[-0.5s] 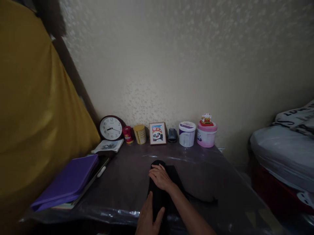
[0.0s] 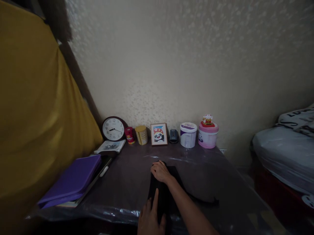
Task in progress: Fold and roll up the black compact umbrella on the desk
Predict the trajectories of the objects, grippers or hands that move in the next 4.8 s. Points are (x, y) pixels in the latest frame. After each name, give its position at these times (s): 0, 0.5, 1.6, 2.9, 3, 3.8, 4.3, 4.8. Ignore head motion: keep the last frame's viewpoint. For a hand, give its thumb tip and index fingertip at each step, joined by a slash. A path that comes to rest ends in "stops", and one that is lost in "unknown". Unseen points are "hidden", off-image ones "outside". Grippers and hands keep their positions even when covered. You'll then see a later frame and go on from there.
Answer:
left hand: (160, 215)/(156, 190) (161, 215)/(157, 190) (160, 216)/(156, 191) (153, 215)/(152, 198) (149, 203)/(148, 191) (162, 172)/(166, 171) (156, 181)/(163, 179) (160, 198)/(162, 188)
right hand: (152, 169)/(150, 172) (180, 171)/(178, 167) (173, 192)/(177, 183) (156, 202)/(152, 196) (157, 203)/(152, 198) (156, 204)/(152, 207) (153, 205)/(149, 201) (175, 192)/(171, 184)

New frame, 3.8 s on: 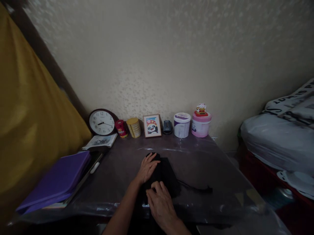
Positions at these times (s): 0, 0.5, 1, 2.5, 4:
left hand: (156, 163)/(160, 162) (151, 174)/(158, 170) (156, 189)/(157, 179) (154, 191)/(153, 177) (154, 192)/(139, 176)
right hand: (151, 194)/(147, 198) (148, 196)/(145, 192) (170, 182)/(166, 175) (157, 186)/(155, 175) (153, 194)/(146, 193)

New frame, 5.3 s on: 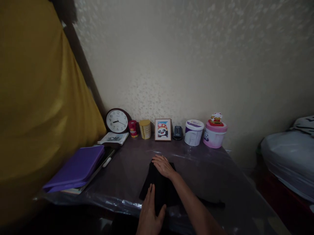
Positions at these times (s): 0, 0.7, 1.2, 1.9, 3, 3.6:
left hand: (161, 204)/(153, 186) (160, 203)/(151, 189) (157, 201)/(148, 190) (153, 201)/(147, 190) (155, 202)/(148, 191) (156, 203)/(147, 193)
right hand: (155, 164)/(151, 163) (184, 172)/(181, 170) (178, 173)/(174, 172) (168, 169)/(167, 164) (153, 168)/(153, 166) (153, 171)/(152, 166)

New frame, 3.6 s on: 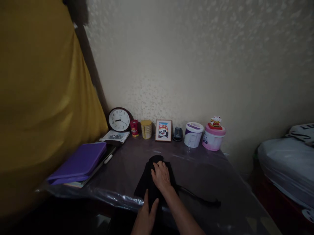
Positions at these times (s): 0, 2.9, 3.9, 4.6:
black compact umbrella: (154, 183) (165, 179) (169, 179) (170, 181)
left hand: (155, 199)/(146, 190) (167, 204)/(163, 200) (175, 212)/(170, 201) (175, 207)/(173, 214)
right hand: (154, 169)/(153, 164) (166, 165)/(176, 164) unknown

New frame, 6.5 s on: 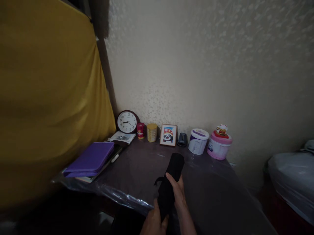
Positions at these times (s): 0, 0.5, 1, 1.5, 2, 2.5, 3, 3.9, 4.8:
right hand: (169, 172)/(173, 169) (168, 173)/(172, 171) (169, 174)/(174, 171) (164, 179)/(166, 172) (167, 180)/(165, 183) (171, 182)/(168, 182) (165, 180)/(163, 183) (164, 181)/(162, 182) (176, 176)/(173, 178)

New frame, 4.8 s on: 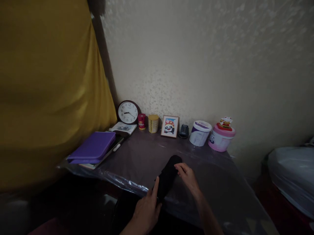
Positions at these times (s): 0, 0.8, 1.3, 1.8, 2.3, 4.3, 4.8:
black compact umbrella: (167, 178) (166, 172) (167, 174) (167, 173) (163, 172) (180, 168) (171, 171)
left hand: (157, 204)/(157, 178) (152, 195)/(160, 175) (154, 197)/(158, 177) (160, 193)/(155, 175) (149, 185)/(147, 169) (166, 188)/(162, 198) (169, 191)/(166, 183)
right hand: (177, 166)/(174, 167) (168, 163)/(164, 161) (169, 166)/(166, 163) (191, 175)/(188, 174) (191, 179)/(188, 177) unknown

